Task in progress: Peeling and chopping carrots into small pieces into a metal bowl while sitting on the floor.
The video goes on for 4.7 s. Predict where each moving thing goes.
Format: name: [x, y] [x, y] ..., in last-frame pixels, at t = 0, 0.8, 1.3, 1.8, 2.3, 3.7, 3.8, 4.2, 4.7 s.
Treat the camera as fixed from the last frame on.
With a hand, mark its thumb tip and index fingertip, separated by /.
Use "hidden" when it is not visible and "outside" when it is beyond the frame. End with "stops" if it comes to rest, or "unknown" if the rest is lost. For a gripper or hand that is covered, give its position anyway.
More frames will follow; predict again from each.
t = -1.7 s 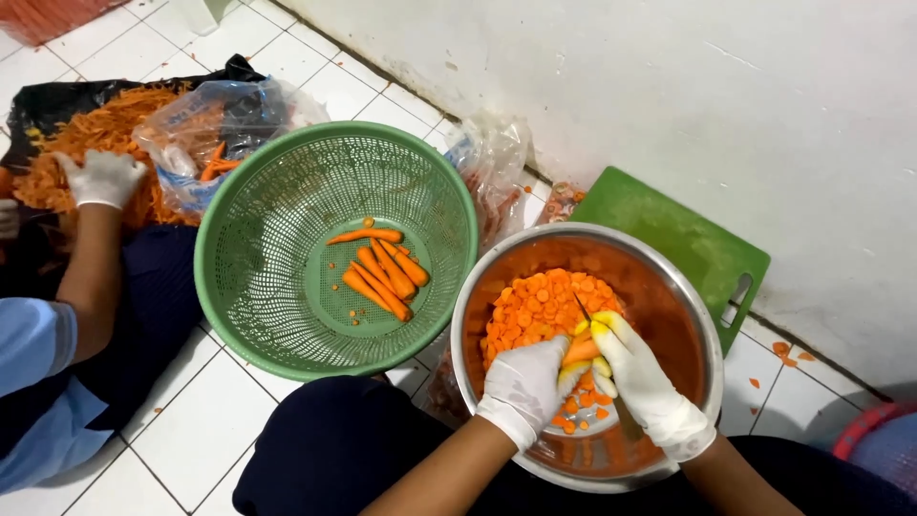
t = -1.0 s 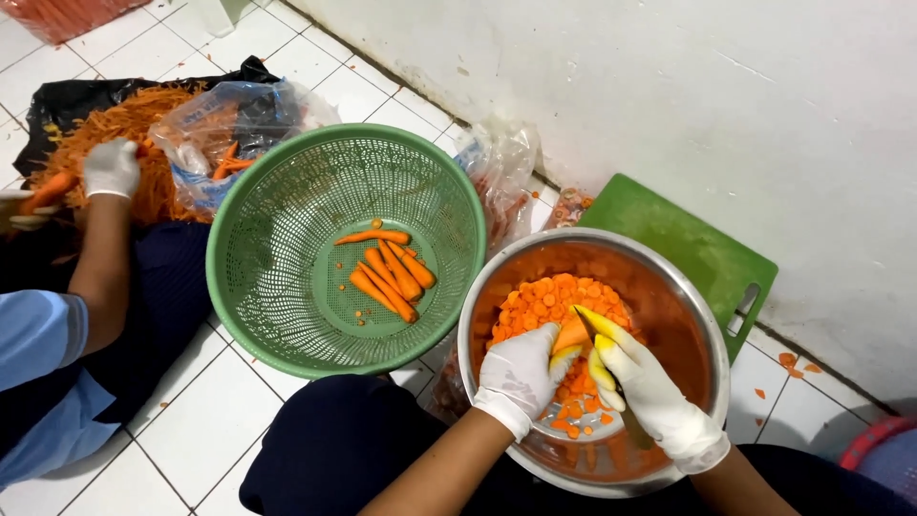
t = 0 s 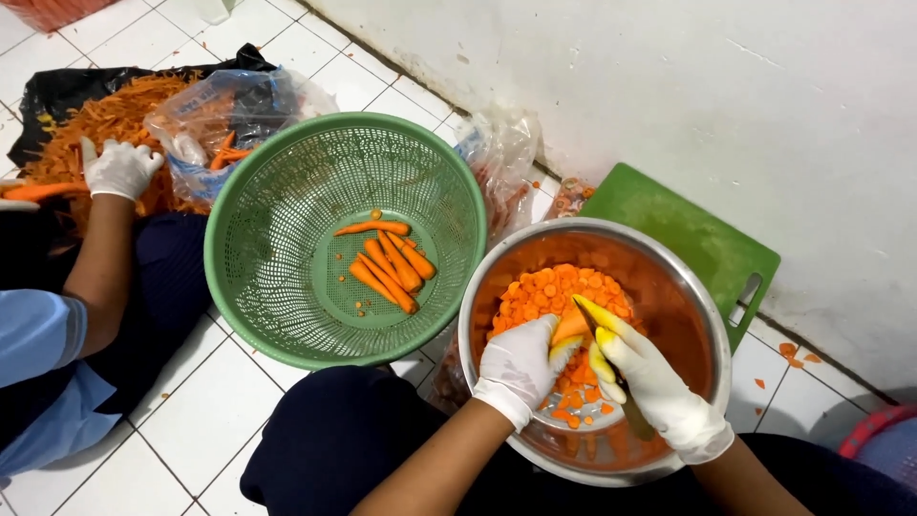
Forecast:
kitchen knife with dark blade: [596, 334] [595, 306] [601, 368] [602, 366] [592, 360] [613, 330] [612, 330] [600, 307] [603, 316]
partly sliced peeled carrot: [567, 330] [568, 333] [529, 303] [527, 301] [521, 299] [582, 334] [582, 334] [588, 343] [584, 335]
left hand: [571, 344]/[554, 334] [588, 348]/[570, 338] [559, 312]/[547, 306] [548, 315]/[542, 305] [541, 313]/[530, 295] [584, 350]/[570, 324] [583, 350]/[572, 324] [590, 362]/[580, 335] [585, 353]/[574, 337]
right hand: [604, 338]/[579, 306] [600, 323]/[601, 317] [597, 328]/[610, 294] [625, 331]/[630, 288] [606, 351]/[617, 299] [627, 346]/[602, 304] [624, 346]/[601, 304] [610, 328]/[597, 322] [613, 336]/[597, 315]

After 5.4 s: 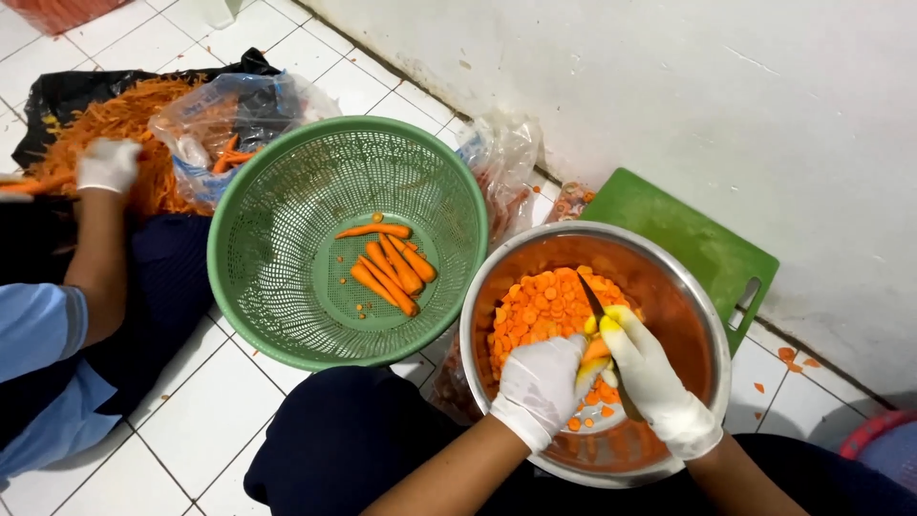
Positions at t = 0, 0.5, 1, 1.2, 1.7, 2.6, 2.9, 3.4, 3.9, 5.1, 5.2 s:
kitchen knife with dark blade: [602, 321] [613, 344] [613, 345] [614, 339] [618, 327] [621, 336] [627, 339] [630, 340] [616, 334] stops
partly sliced peeled carrot: [595, 351] [581, 330] [579, 333] [577, 334] [589, 342] [584, 330] [585, 330] [588, 330] [590, 338] [583, 331] [581, 329]
left hand: [600, 361]/[575, 351] [585, 350]/[570, 338] [582, 350]/[569, 345] [577, 353]/[572, 346] [579, 363]/[561, 357] [579, 353]/[562, 349] [579, 352]/[565, 342] [583, 350]/[566, 345] [586, 357]/[572, 354] [580, 346]/[568, 345] [579, 345]/[566, 344]
right hand: [611, 331]/[594, 325] [617, 342]/[595, 319] [618, 343]/[592, 332] [618, 336]/[596, 314] [623, 323]/[603, 322] [627, 327]/[607, 320] [633, 324]/[605, 319] [635, 325]/[617, 334] [620, 326]/[603, 334] [623, 334]/[601, 332] [621, 330]/[599, 325]

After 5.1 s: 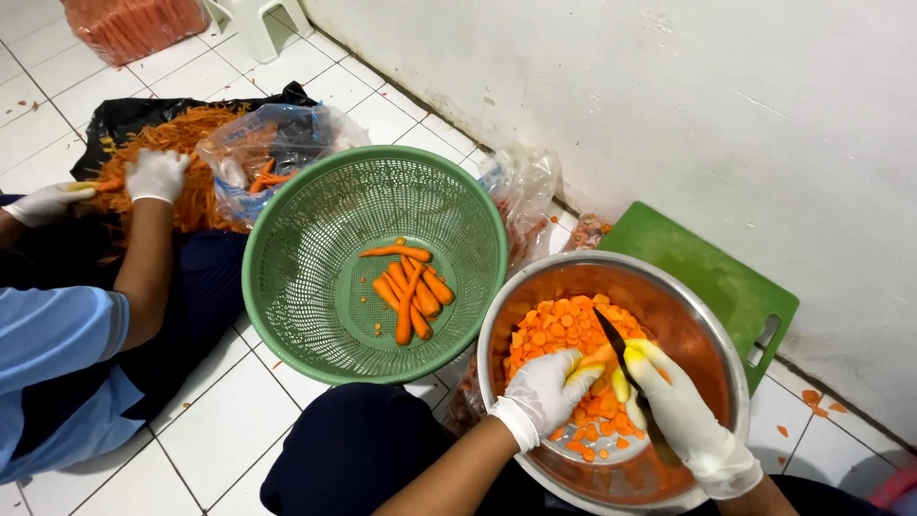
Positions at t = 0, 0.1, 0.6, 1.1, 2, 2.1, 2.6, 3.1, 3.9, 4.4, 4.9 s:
kitchen knife with dark blade: [629, 373] [628, 370] [627, 362] [618, 350] [623, 373] [624, 374] [629, 368] [637, 367] [627, 358] [627, 368] [631, 365]
right hand: [635, 364]/[613, 361] [633, 360]/[611, 354] [634, 352]/[612, 357] [627, 359]/[608, 353] [627, 362]/[622, 396] [626, 362]/[615, 383] [635, 362]/[619, 367] [643, 359]/[614, 346] [634, 350]/[611, 352] [634, 356]/[612, 350] [639, 352]/[607, 338]

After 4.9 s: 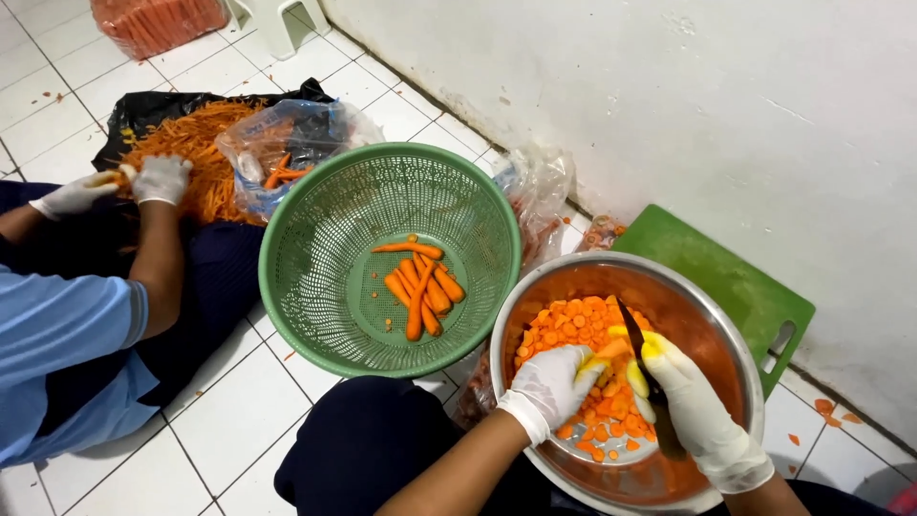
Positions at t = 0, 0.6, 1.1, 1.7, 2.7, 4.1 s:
kitchen knife with dark blade: [643, 367] [637, 371] [641, 369] [665, 365] [657, 369] [633, 371]
partly sliced peeled carrot: [608, 353] [606, 353] [606, 357] [588, 341] [609, 361] [612, 366]
left hand: [598, 369]/[588, 370] [597, 370]/[589, 368] [599, 371]/[590, 375] [583, 355]/[575, 357] [599, 377]/[594, 370] [607, 380]/[596, 381]
right hand: [652, 354]/[620, 339] [642, 357]/[620, 354] [646, 349]/[626, 343] [663, 393]/[653, 338] [665, 351]/[639, 391] [639, 359]/[621, 365]

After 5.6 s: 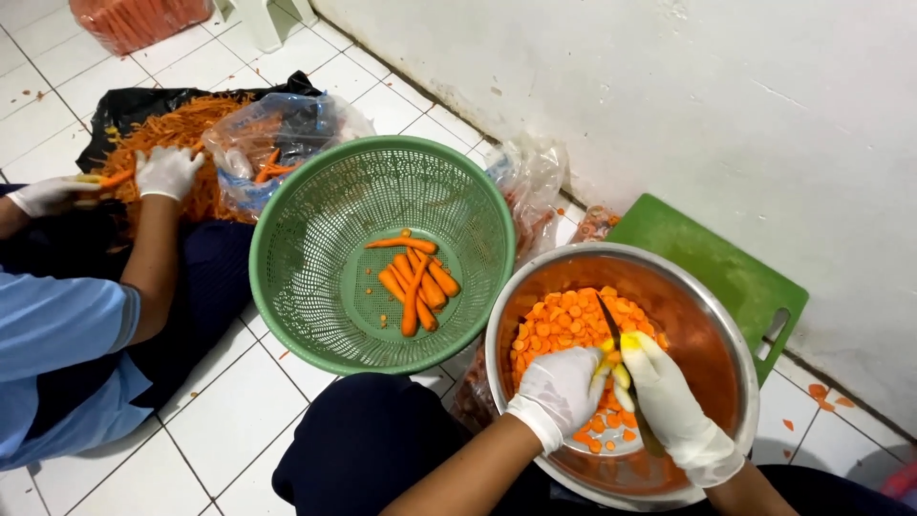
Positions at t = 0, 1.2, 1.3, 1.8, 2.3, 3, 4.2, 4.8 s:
kitchen knife with dark blade: [623, 358] [621, 366] [618, 367] [607, 354] [589, 346] [654, 362] [654, 443] [700, 327]
partly sliced peeled carrot: [610, 358] [597, 350] [595, 350] [599, 355] [587, 359] hidden hidden hidden
long thick peeled carrot: [410, 300] [410, 300] [410, 300] [410, 300] [410, 300] [410, 300] [427, 303] [531, 270]
left hand: [601, 365]/[598, 366] [596, 357]/[590, 359] [595, 360]/[589, 360] [597, 368]/[595, 359] [590, 372]/[590, 363] [424, 331]/[441, 317] [428, 295]/[435, 301] [549, 305]/[549, 252]
right hand: [630, 348]/[611, 355] [626, 355]/[609, 360] [623, 356]/[604, 357] [617, 357]/[601, 350] [604, 362]/[598, 366] [650, 395]/[650, 352] [667, 434]/[661, 436] [682, 354]/[674, 329]

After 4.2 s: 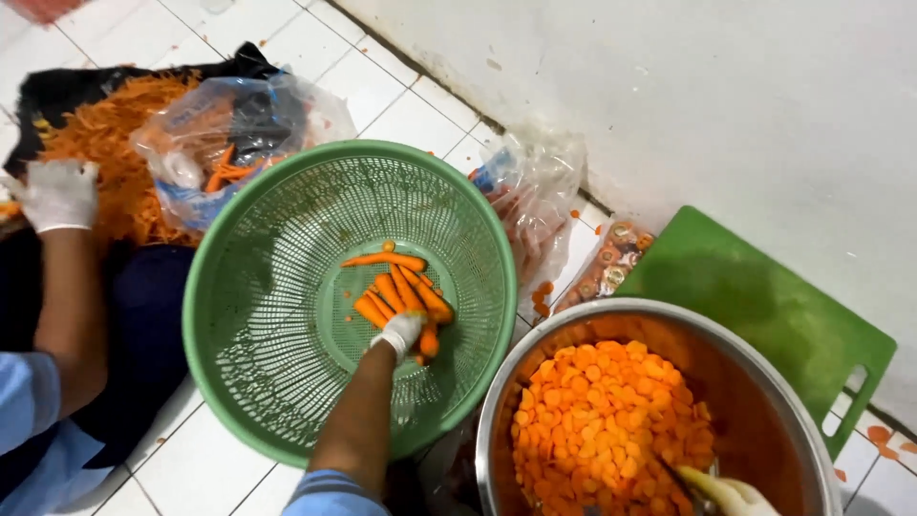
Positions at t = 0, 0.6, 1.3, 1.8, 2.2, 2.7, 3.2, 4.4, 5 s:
kitchen knife with dark blade: [685, 490] [793, 468] outside [717, 508] outside [738, 493] [486, 351] outside outside
long thick peeled carrot: [426, 324] [555, 387] [630, 457] [614, 459] [623, 473] [637, 461] [582, 406] [618, 476] [629, 507]
left hand: [426, 321]/[433, 325] [583, 481]/[582, 382] outside/[645, 464] [653, 504]/[630, 470] outside/[645, 486] outside/[645, 469] [621, 452]/[601, 415] outside/[640, 503] outside
right hand: [701, 483]/[693, 481] [764, 507]/[749, 458] outside outside/[710, 458] outside/[696, 477] [737, 454]/[691, 462] [447, 343]/[450, 352] outside outside

